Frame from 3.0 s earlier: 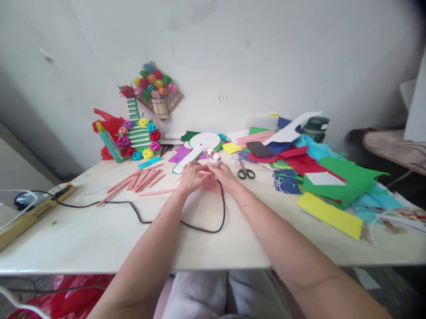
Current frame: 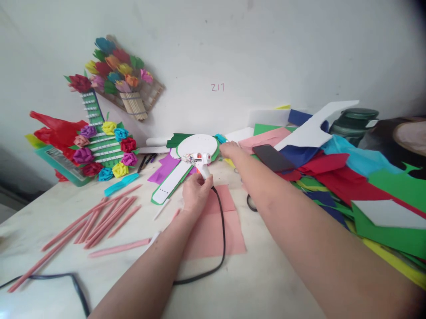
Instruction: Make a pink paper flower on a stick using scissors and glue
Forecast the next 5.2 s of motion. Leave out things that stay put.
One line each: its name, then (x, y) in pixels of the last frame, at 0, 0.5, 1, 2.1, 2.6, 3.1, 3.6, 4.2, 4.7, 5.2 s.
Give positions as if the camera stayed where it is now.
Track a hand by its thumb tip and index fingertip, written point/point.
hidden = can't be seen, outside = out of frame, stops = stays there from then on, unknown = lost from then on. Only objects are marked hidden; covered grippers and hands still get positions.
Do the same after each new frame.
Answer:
white hot glue gun: hidden (197, 160) (188, 161) (191, 173) (190, 186) (190, 188) (190, 189) (191, 189) (186, 185) (186, 183)
long translucent glue stick: hidden hidden hidden (236, 176) (257, 179) (281, 184) (274, 189) (274, 191) (264, 192) (262, 196)

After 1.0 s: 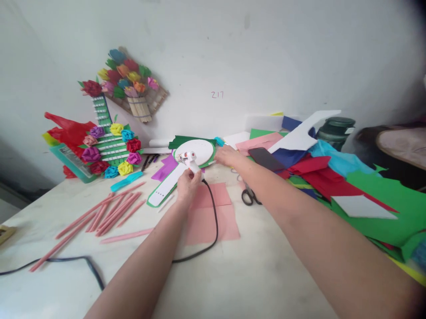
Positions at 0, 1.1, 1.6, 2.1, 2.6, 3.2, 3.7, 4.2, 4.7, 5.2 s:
white hot glue gun: (190, 160) (193, 170) (192, 181) (191, 183) (192, 184) (192, 184) (188, 181) (188, 178) (193, 179) (199, 179)
long translucent glue stick: hidden (231, 172) (248, 174) (267, 178) (262, 182) (261, 184) (254, 184) (253, 188) (255, 188) (262, 190)
left hand: (200, 170)/(198, 175) (204, 190)/(198, 194) (202, 200)/(198, 202) (201, 203)/(198, 206) (202, 203)/(198, 208) (201, 204)/(199, 208) (198, 201)/(194, 204) (199, 198)/(192, 201) (202, 199)/(195, 201) (209, 199)/(201, 203)

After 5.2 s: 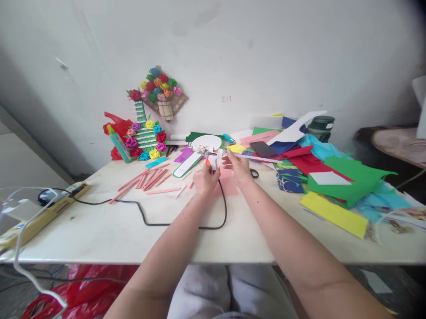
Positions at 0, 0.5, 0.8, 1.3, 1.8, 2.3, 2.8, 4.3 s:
white hot glue gun: (211, 155) (222, 157) (230, 152) (226, 157) (229, 156) (229, 156) (234, 152) hidden
long translucent glue stick: (252, 158) (254, 161) (272, 163) (272, 156) (276, 159) (275, 159) (282, 157) hidden
short pink paper roll: (192, 184) (192, 184) (192, 183) (193, 180) (196, 179) (199, 177) (202, 176) hidden
left hand: (217, 169)/(212, 172) (224, 175)/(222, 172) (209, 175)/(208, 176) (193, 184)/(190, 183) (184, 174)/(183, 174) (178, 176)/(180, 175) (204, 176)/(203, 174) (214, 178)/(206, 180)
right hand: (229, 150)/(226, 156) (215, 162)/(218, 168) (223, 157)/(225, 164) (221, 164)/(226, 169) (224, 162)/(228, 167) (223, 163)/(228, 167) (227, 159)/(231, 163) unknown

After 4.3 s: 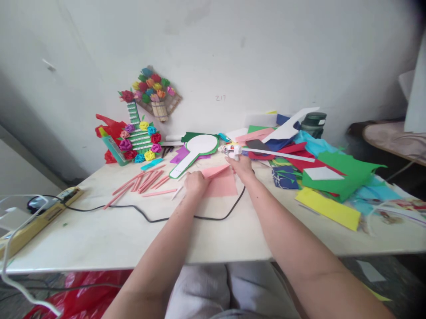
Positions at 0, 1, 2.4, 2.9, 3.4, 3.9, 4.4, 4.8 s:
white hot glue gun: hidden (232, 151) (232, 155) (236, 155) (234, 159) (233, 162) (231, 166) (231, 166)
long translucent glue stick: hidden (277, 155) (270, 163) (274, 163) (256, 171) (241, 178) (225, 194) (225, 194)
black-handled scissors: (248, 171) (248, 171) (248, 171) (248, 171) (248, 171) (248, 171) (248, 171) (247, 161)
pink paper sheet: (220, 181) (225, 181) (221, 181) (213, 174) stops
left hand: (210, 178)/(203, 180) (212, 179)/(215, 179) (233, 187)/(227, 180) (216, 184)/(220, 182) (214, 184)/(218, 183) (215, 182)/(216, 181) stops

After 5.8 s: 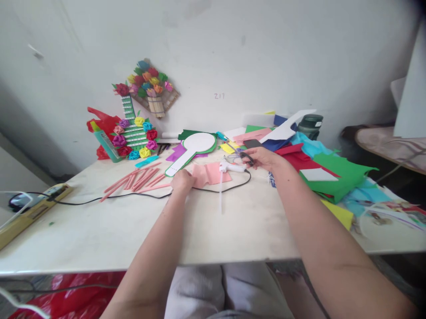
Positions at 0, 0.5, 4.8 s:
black-handled scissors: (242, 155) (211, 166) (211, 165)
left hand: (195, 179)/(191, 178) (193, 176)/(185, 169) (210, 173)/(204, 169)
right hand: (241, 161)/(239, 158) (205, 164)/(208, 168) (211, 167)/(212, 167)

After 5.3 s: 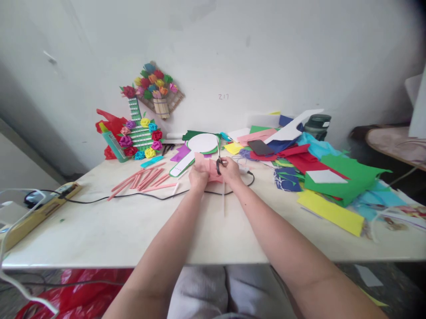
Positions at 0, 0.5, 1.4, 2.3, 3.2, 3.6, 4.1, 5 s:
black-handled scissors: (219, 162) (225, 160) (229, 165) (219, 160) (220, 158) (220, 157) (222, 157) (225, 176)
pink paper sheet: (208, 167) (203, 168) (188, 165) (201, 169) (202, 168) (202, 168) (201, 169) (195, 168)
left hand: (208, 175)/(204, 169) (199, 169)/(194, 163) (192, 166)/(185, 163) (197, 171)/(197, 164) (196, 174)/(197, 167) (195, 173)/(197, 166) (197, 172)/(199, 164) (193, 170)/(197, 163)
right hand: (217, 163)/(217, 161) (221, 161)/(223, 159) (233, 168)/(231, 162) (222, 167)/(222, 162) (225, 166)/(223, 160) (226, 166)/(225, 160) (226, 164)/(226, 159) (219, 176)/(221, 182)

